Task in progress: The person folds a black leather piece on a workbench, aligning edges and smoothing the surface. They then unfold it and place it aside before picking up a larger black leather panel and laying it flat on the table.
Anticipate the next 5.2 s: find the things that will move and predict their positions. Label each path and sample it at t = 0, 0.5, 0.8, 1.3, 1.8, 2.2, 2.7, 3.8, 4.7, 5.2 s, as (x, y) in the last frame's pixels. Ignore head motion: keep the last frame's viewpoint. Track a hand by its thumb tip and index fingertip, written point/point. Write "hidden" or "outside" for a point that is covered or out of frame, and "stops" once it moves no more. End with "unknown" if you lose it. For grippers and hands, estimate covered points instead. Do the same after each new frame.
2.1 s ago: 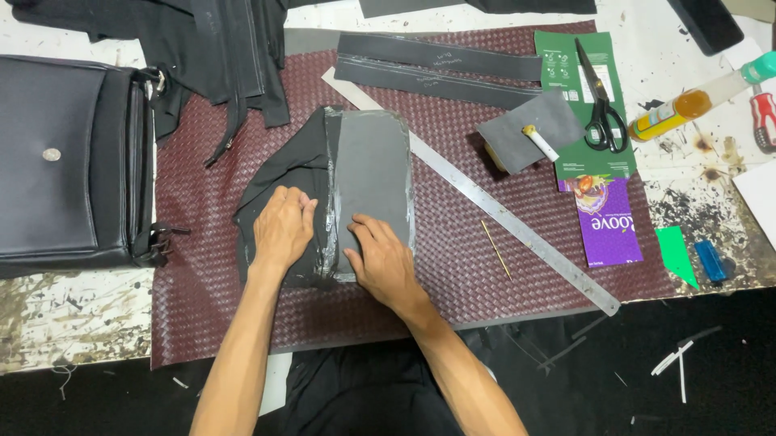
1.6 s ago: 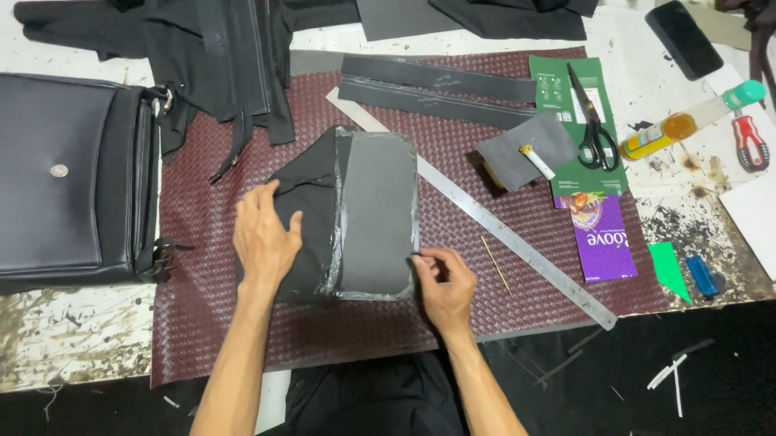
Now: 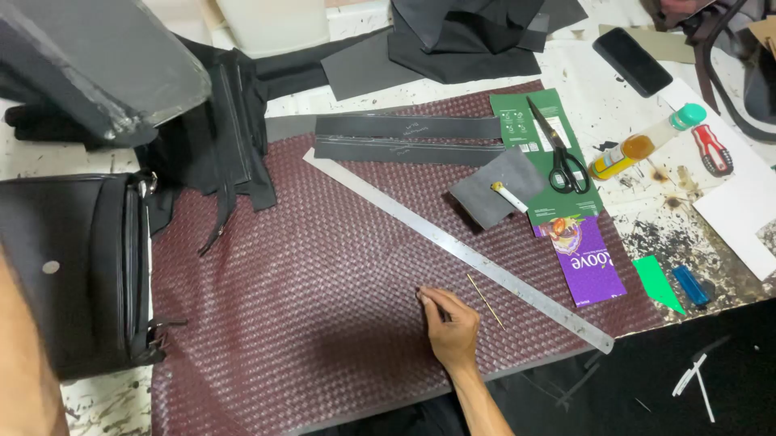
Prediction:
black zippered leather panel with fabric lining: (212, 143) (212, 143) (212, 143) (212, 143) (212, 143) (212, 143) (201, 125) (199, 125) (103, 124) (96, 185)
right hand: (426, 297)/(422, 290) (422, 297)/(418, 291) (416, 302)/(419, 303) (417, 301)/(426, 312) (419, 298)/(417, 293) (426, 298)/(443, 324) (440, 294)/(430, 322) (430, 292)/(428, 319) (421, 296)/(427, 319) (338, 293)/(375, 228)

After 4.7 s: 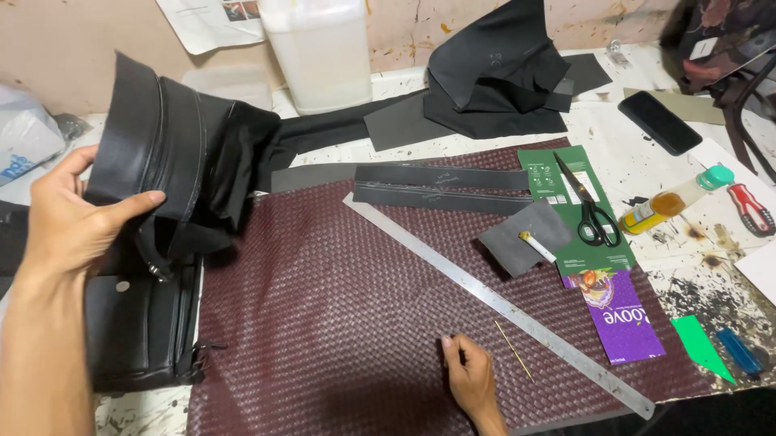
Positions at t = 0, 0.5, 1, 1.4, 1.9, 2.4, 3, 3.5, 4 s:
black zippered leather panel with fabric lining: (188, 170) (173, 233) (257, 339) (323, 316) (347, 370) (359, 368) (364, 371) stops
left hand: (164, 194)/(132, 153) (22, 323)/outside (72, 353)/(74, 233) (212, 302)/(227, 232) (264, 336)/(302, 277) (306, 303)/(294, 267) (299, 373)/(280, 355) (288, 379)/(259, 358) (274, 378)/(268, 379)
right hand: (448, 340)/(452, 364) (370, 329)/(407, 270) (447, 418)/(418, 372) (437, 329)/(435, 323) outside/(449, 400) (470, 392)/(463, 384) (451, 335)/(444, 334) (450, 350)/(444, 336) (470, 349)/(474, 318)

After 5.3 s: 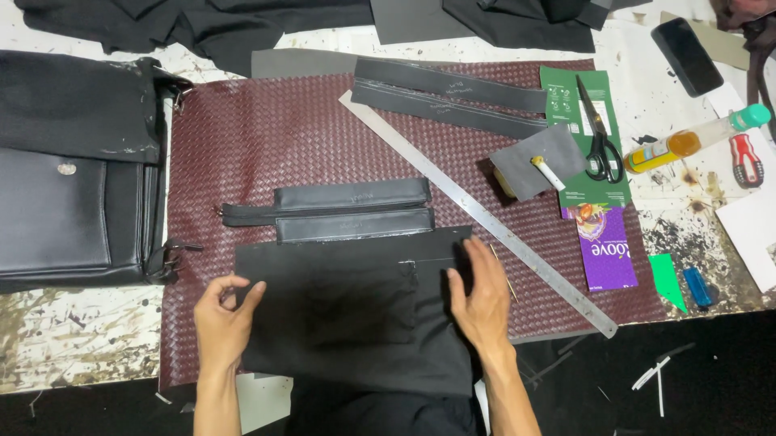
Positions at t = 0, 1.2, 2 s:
left hand: (260, 285)/(247, 284) (293, 287)/(250, 256) (208, 322)/(228, 294)
right hand: (450, 271)/(464, 243) (432, 284)/(461, 243) (505, 279)/(485, 275)

